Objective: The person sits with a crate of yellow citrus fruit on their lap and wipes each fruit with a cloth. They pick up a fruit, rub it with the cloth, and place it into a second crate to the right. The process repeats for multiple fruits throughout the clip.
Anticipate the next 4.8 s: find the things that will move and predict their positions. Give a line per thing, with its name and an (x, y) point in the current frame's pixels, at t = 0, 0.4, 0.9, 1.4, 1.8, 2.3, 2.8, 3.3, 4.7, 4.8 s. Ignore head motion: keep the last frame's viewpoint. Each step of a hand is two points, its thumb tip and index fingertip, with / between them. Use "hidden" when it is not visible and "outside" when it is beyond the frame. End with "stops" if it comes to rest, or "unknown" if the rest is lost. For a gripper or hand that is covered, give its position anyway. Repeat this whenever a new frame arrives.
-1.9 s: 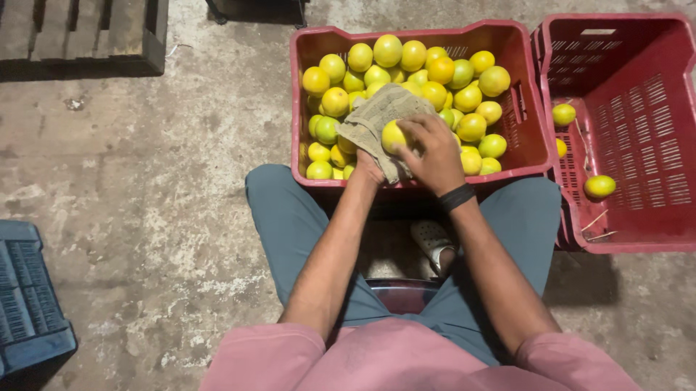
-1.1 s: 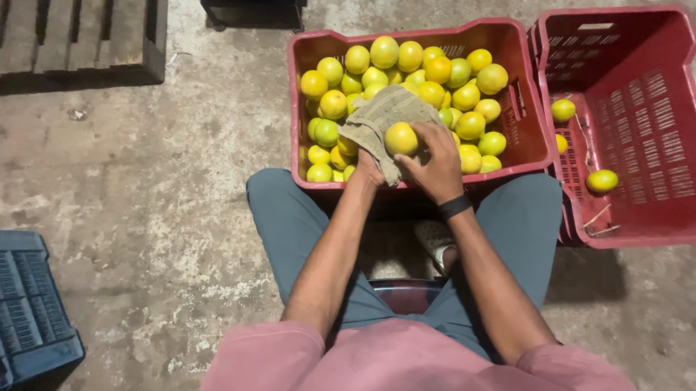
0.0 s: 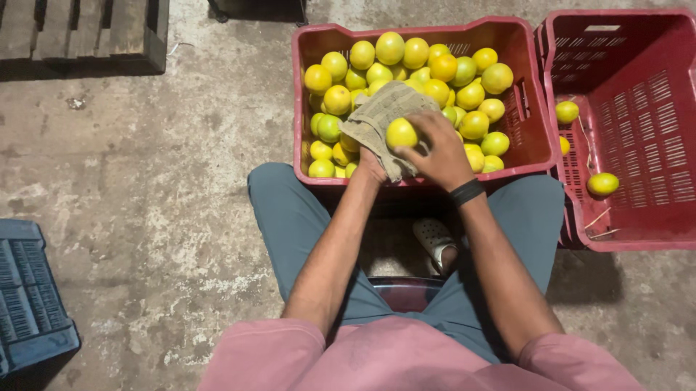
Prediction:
beige cloth: (385, 113) (378, 120) (383, 111) (382, 111) (391, 112) (383, 112) (385, 113) (383, 112) (398, 126) (398, 125)
yellow citrus fruit: (401, 135) (409, 110) (404, 133) (404, 133) (403, 146) (406, 129) (403, 145) (400, 134) (500, 101) (551, 97)
right hand: (401, 149)/(411, 117) (403, 134)/(419, 98) (400, 150)/(411, 116) (396, 151)/(408, 109) (399, 166)/(404, 127) (401, 153)/(404, 113) (394, 156)/(401, 126) (392, 148)/(394, 116) (487, 127)/(517, 100) (534, 120)/(569, 99)

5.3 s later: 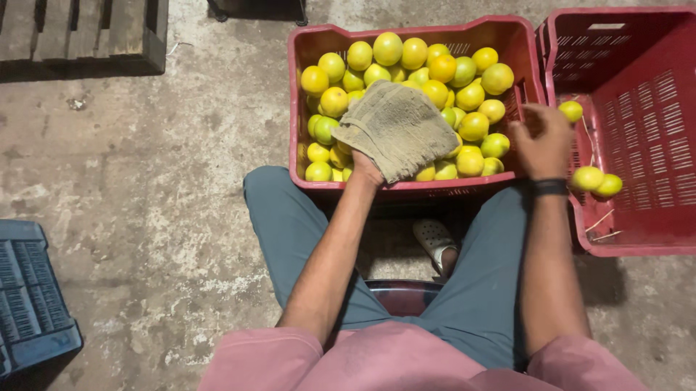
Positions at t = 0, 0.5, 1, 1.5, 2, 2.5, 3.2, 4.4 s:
beige cloth: (396, 129) (393, 128) (387, 114) (387, 116) (384, 116) (383, 118) (384, 114) (377, 116)
yellow-orange citrus fruit: (473, 126) (467, 112) (388, 146) (389, 148) (385, 145) (398, 148) (391, 144) (390, 143)
right hand: (517, 129)/(526, 111) (463, 122)/(472, 100) (391, 165)/(389, 129) (400, 135)/(413, 136) (397, 139)/(405, 141) (391, 155)/(408, 130) (397, 160)/(397, 126) (401, 149)/(407, 120)

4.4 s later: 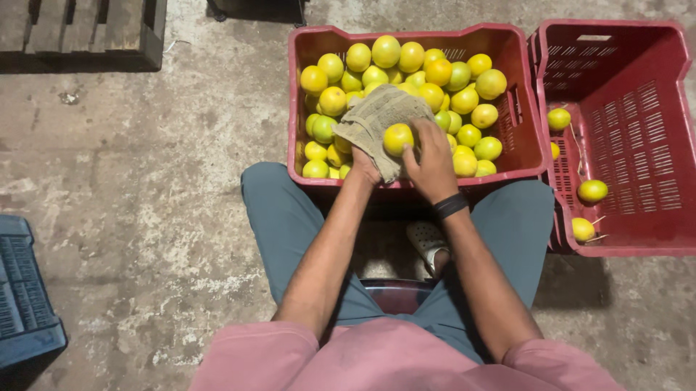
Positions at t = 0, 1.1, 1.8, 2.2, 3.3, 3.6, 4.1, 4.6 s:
right hand: (405, 148)/(411, 121) (396, 158)/(403, 123) (396, 152)/(411, 123) (403, 145)/(412, 125) (397, 151)/(406, 127) (397, 142)/(405, 125) (405, 133)/(418, 121) (394, 157)/(407, 132)

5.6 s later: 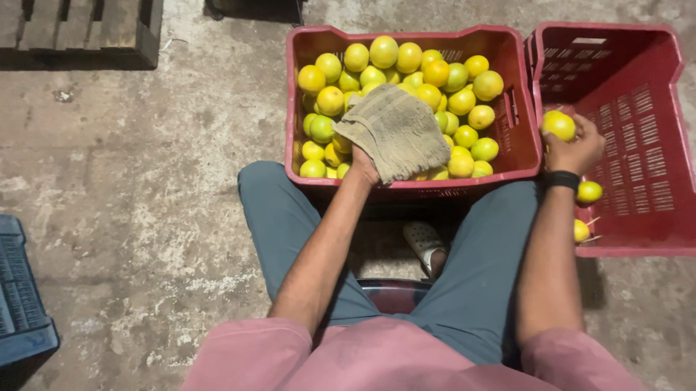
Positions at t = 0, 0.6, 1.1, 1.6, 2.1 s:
beige cloth: (393, 131) (394, 133) (388, 131) (379, 124) (382, 125)
yellow-orange citrus fruit: (427, 96) (427, 96) (425, 99) (401, 140) (401, 145)
right hand: (549, 138)/(572, 124) (469, 93)/(473, 70) (430, 117)/(428, 87) (406, 165)/(407, 130) (408, 137)/(418, 132)

